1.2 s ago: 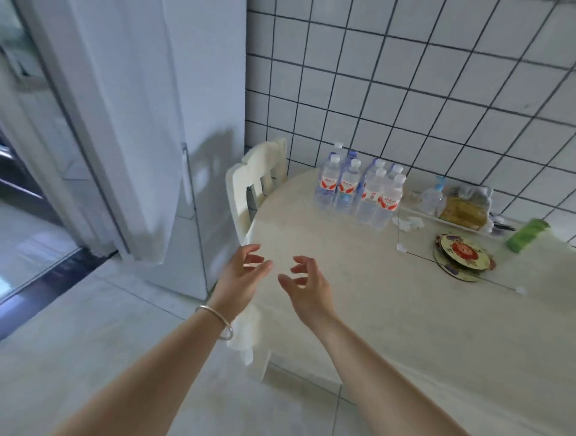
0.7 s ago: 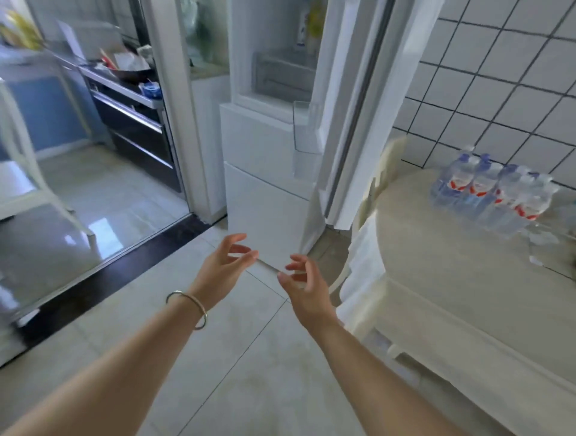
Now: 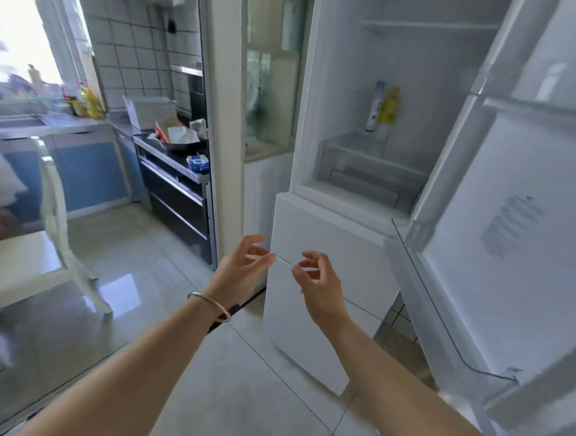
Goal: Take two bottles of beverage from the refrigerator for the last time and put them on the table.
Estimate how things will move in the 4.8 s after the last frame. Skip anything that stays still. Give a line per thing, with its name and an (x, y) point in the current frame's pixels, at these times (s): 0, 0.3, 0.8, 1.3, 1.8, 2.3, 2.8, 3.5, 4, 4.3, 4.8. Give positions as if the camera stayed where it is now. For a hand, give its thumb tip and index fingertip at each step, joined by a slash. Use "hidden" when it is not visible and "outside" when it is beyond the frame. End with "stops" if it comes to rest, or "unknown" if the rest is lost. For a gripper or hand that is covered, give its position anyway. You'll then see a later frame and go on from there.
clear water bottle with blue cap and white label: (375, 108) (375, 108) (375, 108) (375, 108) (375, 105) (368, 104) (343, 129) (496, 346) hidden outside outside
yellow-labelled drink bottle with yellow cap: (388, 113) (388, 113) (388, 113) (388, 113) (389, 116) (386, 108) (372, 142) outside hidden hidden outside
left hand: (272, 256)/(268, 241) (287, 204)/(284, 192) (334, 149)/(335, 141) (367, 122)/(362, 119) (381, 116)/(377, 113) (375, 110)/(369, 115) (356, 133)/(352, 140) (531, 403)/(504, 370) unknown
right hand: (292, 267)/(300, 256) (314, 210)/(319, 207) (347, 159)/(348, 154) (383, 124)/(392, 124) (378, 120)/(391, 118) (373, 118)/(385, 113) (359, 143)/(374, 146) (532, 432)/outside unknown

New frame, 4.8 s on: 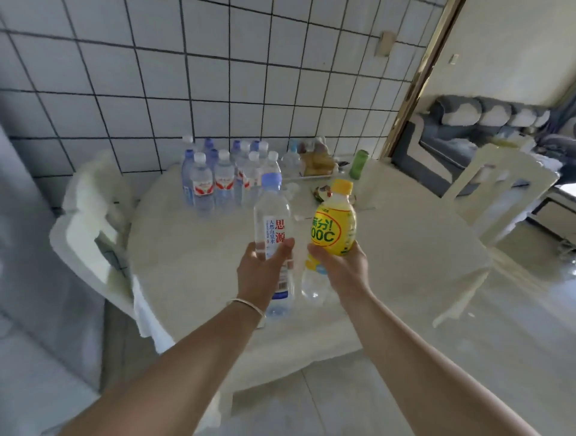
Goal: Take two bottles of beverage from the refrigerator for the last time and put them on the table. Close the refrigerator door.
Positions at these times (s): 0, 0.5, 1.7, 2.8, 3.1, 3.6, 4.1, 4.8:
clear water bottle with blue cap and white label: (274, 243) (234, 192) (210, 196) (208, 203) (208, 203) (208, 203) (208, 203) hidden
yellow-labelled drink bottle with yellow cap: (330, 239) (269, 197) (239, 206) (230, 203) (230, 203) (230, 203) (230, 203) hidden
left hand: (293, 236)/(279, 242) (251, 192)/(235, 200) (227, 204)/(206, 196) (191, 235)/(140, 223) (99, 305)/(25, 280) unknown
right hand: (307, 243)/(320, 235) (256, 208)/(265, 198) (226, 212)/(237, 202) (182, 230)/(176, 210) (73, 283)/(52, 250) outside unknown

